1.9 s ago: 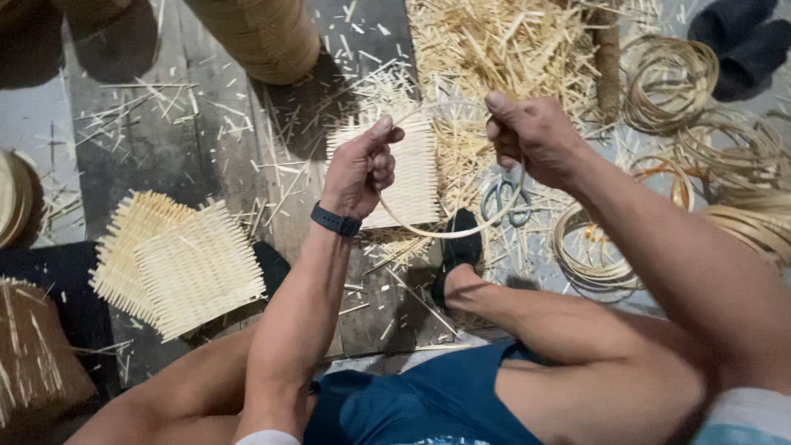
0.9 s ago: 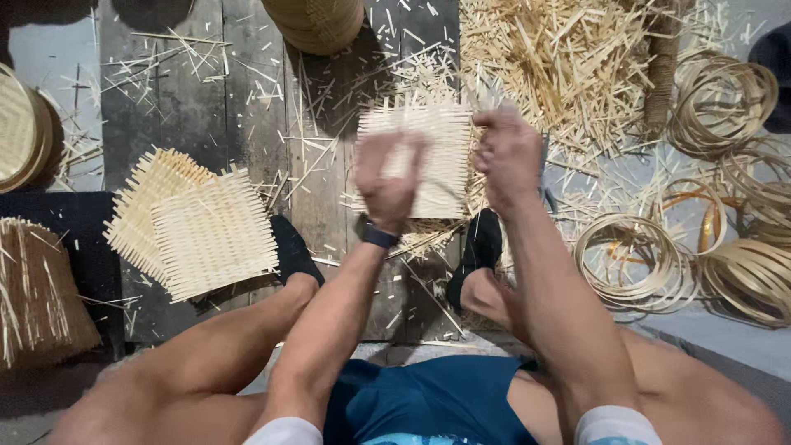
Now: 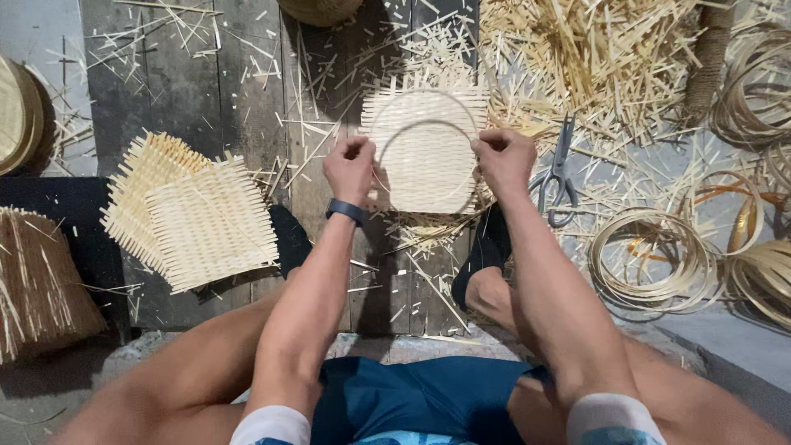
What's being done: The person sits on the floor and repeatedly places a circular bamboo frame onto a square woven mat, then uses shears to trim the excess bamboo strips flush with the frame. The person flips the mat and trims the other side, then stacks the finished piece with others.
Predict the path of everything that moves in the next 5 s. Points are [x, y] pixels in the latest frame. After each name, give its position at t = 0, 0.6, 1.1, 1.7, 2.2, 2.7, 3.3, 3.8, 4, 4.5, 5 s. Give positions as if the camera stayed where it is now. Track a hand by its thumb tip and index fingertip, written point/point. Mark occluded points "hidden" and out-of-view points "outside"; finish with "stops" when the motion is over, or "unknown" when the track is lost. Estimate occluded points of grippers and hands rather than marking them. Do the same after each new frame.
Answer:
thin bamboo hoop: [424, 142] [424, 158] [419, 164] [421, 167] [438, 178] [433, 173] [428, 171] [422, 173] [422, 158] hidden hidden
woven bamboo mat: [424, 148] [424, 148] [424, 148] [424, 148] [444, 159] [432, 172] [429, 171] [422, 174] [422, 157] hidden hidden
tall stack of round bamboo trays: [319, 10] [319, 10] [319, 10] [319, 10] [319, 10] [319, 10] [319, 10] [319, 10] [319, 10] [319, 10] outside
left hand: [369, 141]/[366, 138] [375, 155]/[368, 150] [372, 164]/[362, 161] [373, 169]/[360, 161] [428, 128]/[425, 123] [429, 114]/[422, 123] [422, 120]/[416, 122] [429, 149]/[416, 127] [431, 174]/[435, 158] [322, 137]/[324, 116] outside/[273, 2]
right hand: [475, 142]/[481, 137] [471, 155]/[477, 149] [466, 161]/[472, 154] [464, 161]/[473, 154] [400, 227]/[404, 179] [442, 121]/[441, 119] [456, 119]/[456, 133] [537, 116]/[530, 118] [667, 114]/[676, 144] [520, 223]/[529, 214] outside

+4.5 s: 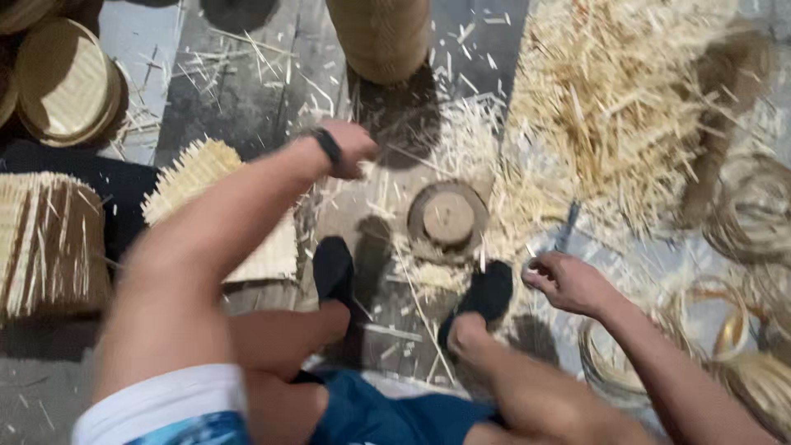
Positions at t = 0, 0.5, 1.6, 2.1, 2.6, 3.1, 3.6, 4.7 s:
round wooden mold: [447, 219] [447, 219] [447, 219] [447, 219] [447, 219] [447, 219] [461, 202] [466, 214]
large metal shears: [562, 241] [562, 241] [562, 241] [562, 241] [562, 241] [562, 241] [550, 244] [520, 226]
tall stack of round bamboo trays: [379, 35] [390, 3] [226, 27] [221, 28] [226, 12] stops
left hand: [358, 175]/[363, 159] [321, 48]/[337, 65] [186, 67]/[219, 63] [156, 57]/[185, 58] [175, 83]/[176, 80] [342, 112]/[332, 67] [480, 223]/[439, 182] [474, 245]/[469, 196]
right hand: [526, 277]/[534, 272] [464, 56]/[447, 78] [282, 37]/[283, 57] [275, 35]/[273, 59] [405, 125]/[408, 129] [542, 236]/[548, 238] [527, 266]/[556, 266] [519, 244]/[534, 240]

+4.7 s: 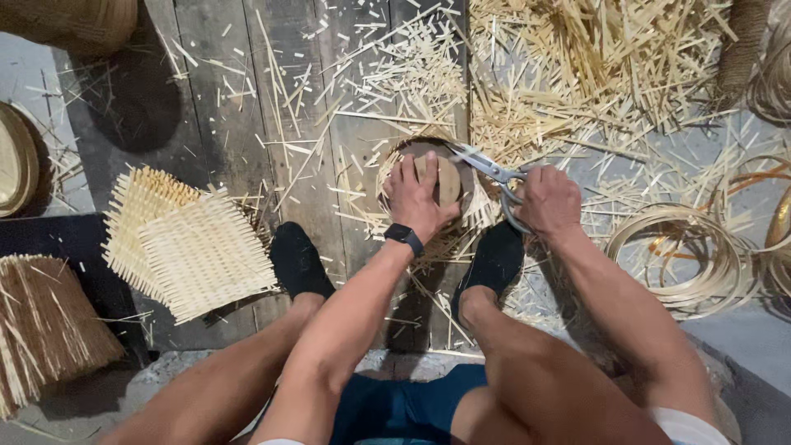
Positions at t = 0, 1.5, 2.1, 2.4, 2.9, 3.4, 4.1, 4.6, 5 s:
round wooden mold: [430, 180] [423, 179] [422, 180] [423, 181] [421, 185] [424, 183] [422, 181] [421, 185] [418, 191]
large metal shears: [504, 177] [500, 160] [491, 154] [488, 154] [483, 156] [487, 159] [501, 160] stops
left hand: [454, 208]/[433, 152] [442, 211]/[429, 148] [425, 226]/[444, 162] [437, 216]/[427, 152] [425, 225]/[442, 162] [441, 209]/[433, 151] [448, 210]/[441, 154] [438, 222]/[446, 160] [420, 236]/[449, 178]
right hand: [515, 188]/[535, 179] [503, 171]/[529, 154] [517, 159]/[521, 153] [497, 174]/[523, 151] [498, 164]/[515, 163] [495, 179]/[527, 164] [512, 174]/[536, 155] [503, 175]/[532, 155] [520, 163]/[528, 163]

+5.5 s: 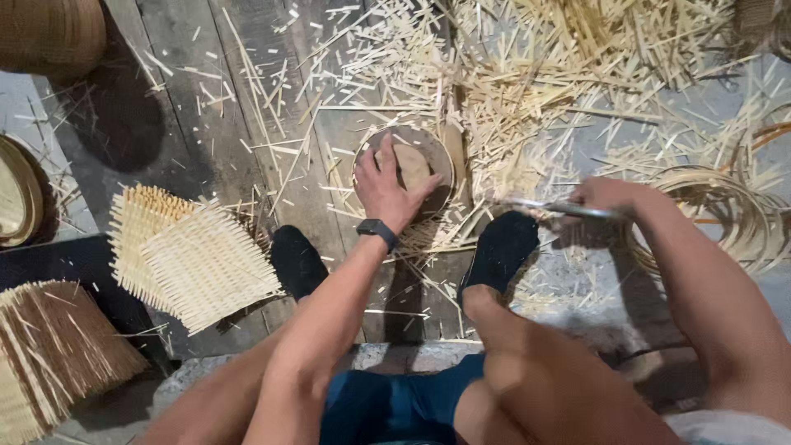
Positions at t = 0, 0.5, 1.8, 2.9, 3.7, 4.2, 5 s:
thin bamboo hoop: hidden hidden hidden [428, 167] [380, 113] outside [242, 14]
woven bamboo mat: [405, 174] [409, 179] [433, 198] [422, 168] [376, 114] outside [227, 29]
round wooden mold: [407, 171] [409, 179] [436, 183] [459, 172] [549, 194] [547, 222] [422, 178]
large metal shears: [562, 208] [584, 101] [571, 123] stops
left hand: [438, 181]/[388, 134] [397, 138]/[389, 128] [393, 169]/[389, 169] [408, 168]/[415, 176] [390, 187]/[397, 156] [282, 59]/[281, 30] [246, 244]/[198, 280]
right hand: [567, 222]/[582, 222] [589, 114]/[604, 118] [484, 188]/[487, 190] [459, 195]/[476, 158] [584, 205]/[571, 173] [579, 234]/[567, 209] [470, 191]/[463, 187]

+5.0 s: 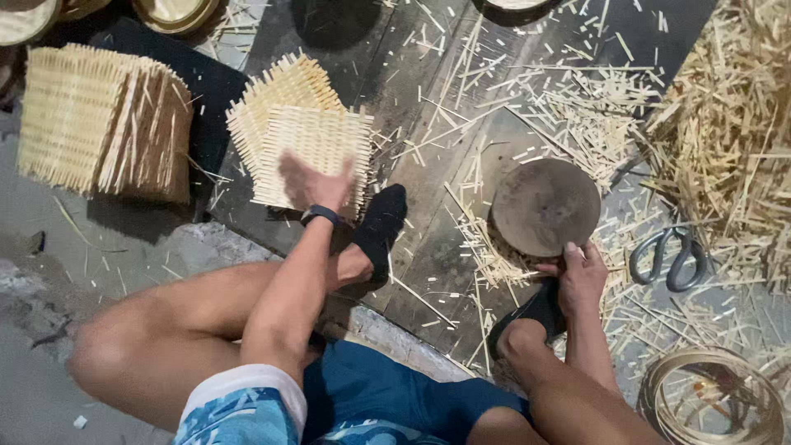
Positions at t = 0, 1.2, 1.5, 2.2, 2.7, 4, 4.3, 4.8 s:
round wooden mold: [545, 208] [569, 206] hidden hidden hidden hidden hidden hidden
woven bamboo mat: [311, 158] [495, 130] [554, 208] [544, 206] [549, 202] [537, 194] stops
left hand: [345, 161]/[282, 161] [451, 173]/[457, 166] [495, 233]/[490, 236] [493, 187]/[487, 179] [517, 196]/[524, 171] [539, 308]/[545, 290] [628, 350]/[631, 332] [633, 355]/[627, 341]
right hand: [577, 243]/[568, 237] [621, 247]/[610, 238] [586, 226]/[594, 219] [585, 237]/[593, 232] [585, 232]/[597, 233] outside outside outside

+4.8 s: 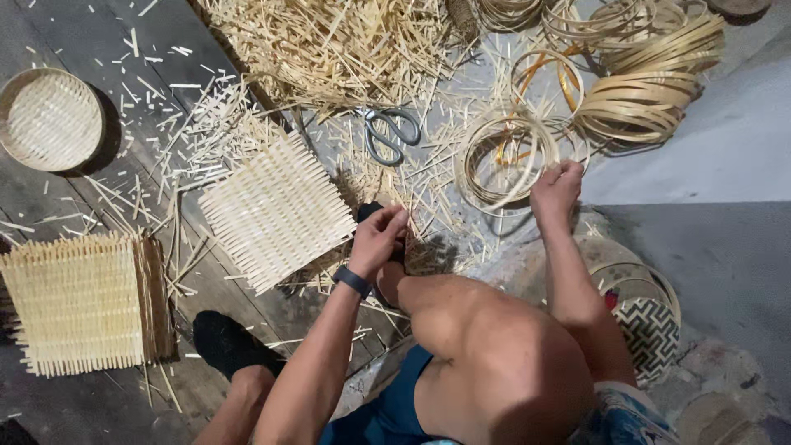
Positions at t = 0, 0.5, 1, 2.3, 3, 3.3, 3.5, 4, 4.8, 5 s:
woven bamboo mat: [277, 211] [277, 211] [277, 211] [277, 211] [277, 211] [277, 211] [277, 211] [277, 211] [264, 214] [269, 197]
thin bamboo hoop: [525, 167] [490, 187] [377, 193] [280, 248] [263, 211] [263, 212] [264, 214] [269, 218] [267, 221] [267, 211]
left hand: [407, 216]/[405, 210] [409, 185]/[422, 195] [299, 180]/[313, 161] [202, 218]/[216, 246] [220, 232]/[209, 226] [218, 237]/[208, 233] [219, 237]/[212, 234] [229, 243]/[223, 239] [224, 204]/[216, 196] [231, 180]/[230, 171]
right hand: [554, 166]/[558, 164] [556, 183]/[554, 170] [459, 148]/[440, 150] [299, 177]/[321, 201] [296, 180]/[296, 172] [300, 181]/[300, 171] [299, 181]/[299, 173] [303, 188]/[304, 180] [271, 237]/[269, 208] [279, 265]/[254, 230]

